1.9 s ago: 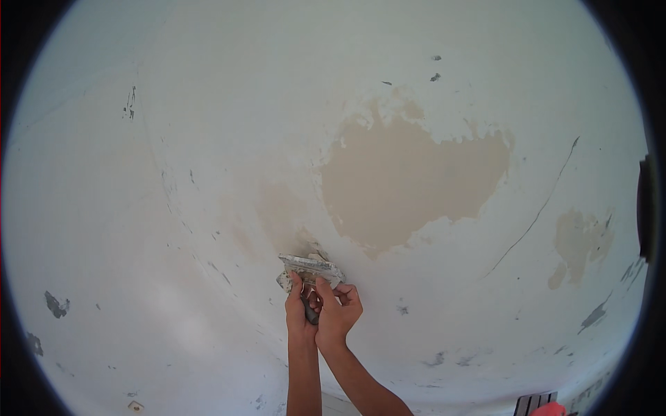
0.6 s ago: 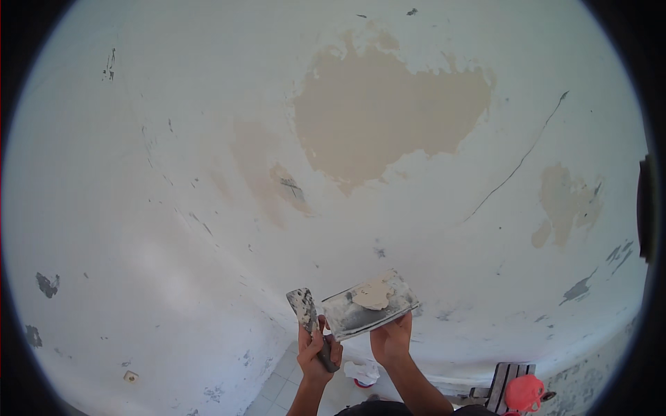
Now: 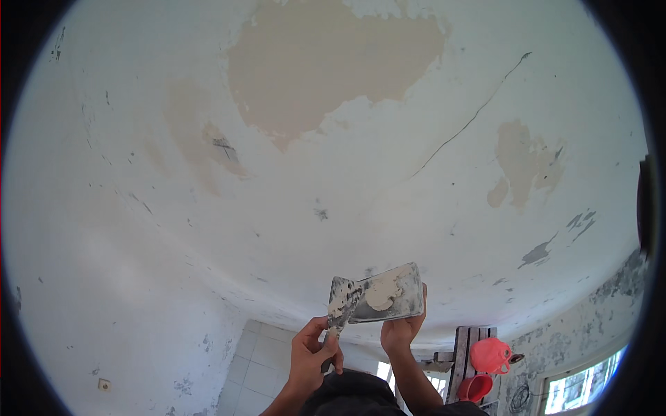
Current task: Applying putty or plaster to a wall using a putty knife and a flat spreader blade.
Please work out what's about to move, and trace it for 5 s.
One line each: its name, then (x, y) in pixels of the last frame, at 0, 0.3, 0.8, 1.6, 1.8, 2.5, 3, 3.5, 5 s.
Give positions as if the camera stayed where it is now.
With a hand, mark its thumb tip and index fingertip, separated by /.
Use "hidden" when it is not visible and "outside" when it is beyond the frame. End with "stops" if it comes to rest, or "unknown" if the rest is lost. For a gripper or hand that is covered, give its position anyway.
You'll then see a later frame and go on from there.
rectangular flat spreader trowel: (383, 294) (397, 289) (397, 290) (372, 335) (397, 322) (448, 352) outside outside outside
narrow putty knife with dark handle: (338, 315) (344, 326) (341, 328) (360, 325) (359, 315) (420, 322) outside outside outside
left hand: (339, 337)/(335, 324) (329, 348)/(326, 338) (324, 349)/(320, 341) (347, 338)/(345, 331) (352, 330)/(347, 322) (412, 328)/(412, 332) outside outside outside
right hand: (395, 300)/(407, 283) (402, 294)/(406, 270) (397, 297)/(402, 272) (373, 330)/(378, 306) (399, 325)/(400, 308) (457, 358)/(456, 345) outside outside outside

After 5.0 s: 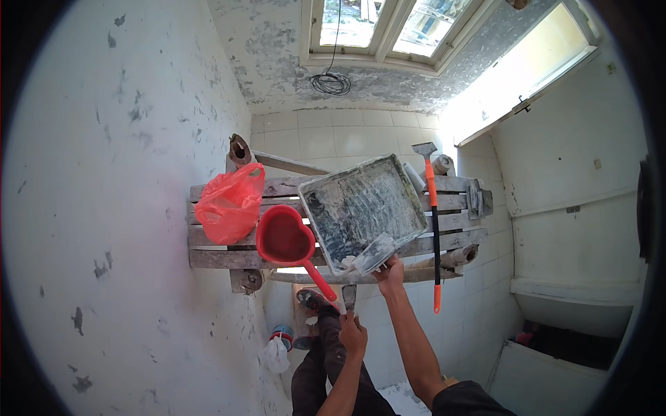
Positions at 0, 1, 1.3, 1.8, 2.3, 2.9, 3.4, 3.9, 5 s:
narrow putty knife with dark handle: (350, 303) hidden hidden hidden hidden hidden hidden hidden outside
left hand: (360, 318)/(356, 313) outside outside outside outside outside outside outside outside

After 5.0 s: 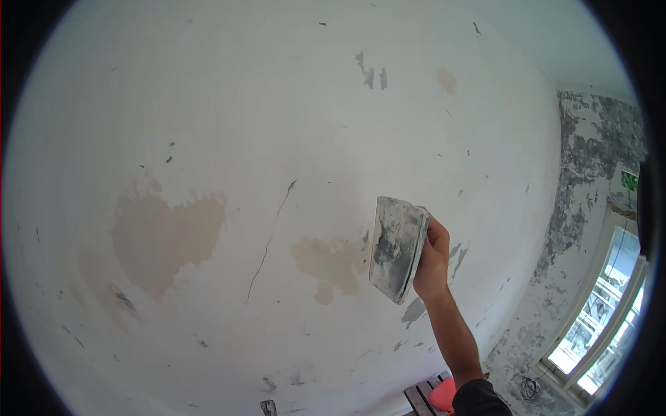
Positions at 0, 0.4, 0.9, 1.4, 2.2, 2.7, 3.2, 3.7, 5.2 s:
rectangular flat spreader trowel: (398, 248) (368, 255) (385, 275) (347, 323) outside outside outside outside outside
narrow putty knife with dark handle: (268, 409) (252, 408) (256, 397) (284, 410) (414, 410) outside outside hidden outside
right hand: (420, 208)/(404, 208) (377, 244)/(384, 240) (397, 255)/(392, 254) (358, 314)/(355, 306) outside outside outside outside outside

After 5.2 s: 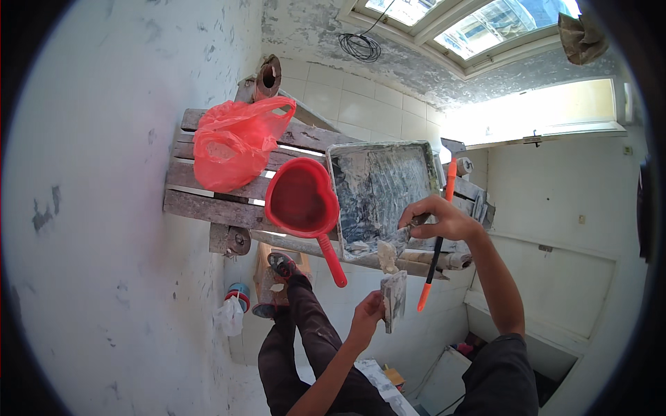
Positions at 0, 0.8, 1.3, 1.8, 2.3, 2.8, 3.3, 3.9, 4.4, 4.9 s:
rectangular flat spreader trowel: (393, 300) outside outside outside hidden hidden hidden hidden hidden hidden
narrow putty knife with dark handle: (396, 240) outside (389, 229) (415, 229) hidden hidden hidden hidden hidden hidden
left hand: (387, 306)/(388, 294) outside outside outside unknown
right hand: (412, 242)/(403, 235) outside (394, 240)/(399, 230) (429, 241)/(436, 232) unknown

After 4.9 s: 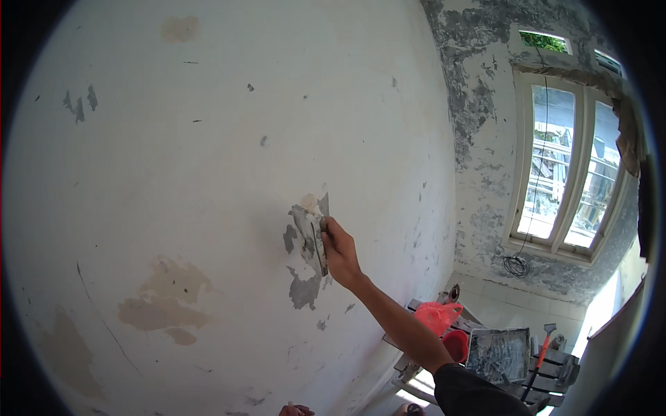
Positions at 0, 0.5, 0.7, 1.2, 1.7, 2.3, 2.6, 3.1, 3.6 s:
rectangular flat spreader trowel: (310, 238) (306, 221) (312, 237) (288, 230) (288, 224) (302, 218) (290, 274) (278, 264) (308, 241)
left hand: (292, 409)/(304, 415) outside (298, 407)/(309, 412) outside outside outside (301, 415)/outside outside outside
right hand: (324, 230)/(320, 219) (317, 222)/(317, 210) (324, 231)/(320, 222) (309, 228)/(310, 217) (298, 234)/(303, 222) (315, 223)/(315, 212) (303, 264)/(300, 256) (296, 270)/(300, 256) (319, 242)/(324, 231)

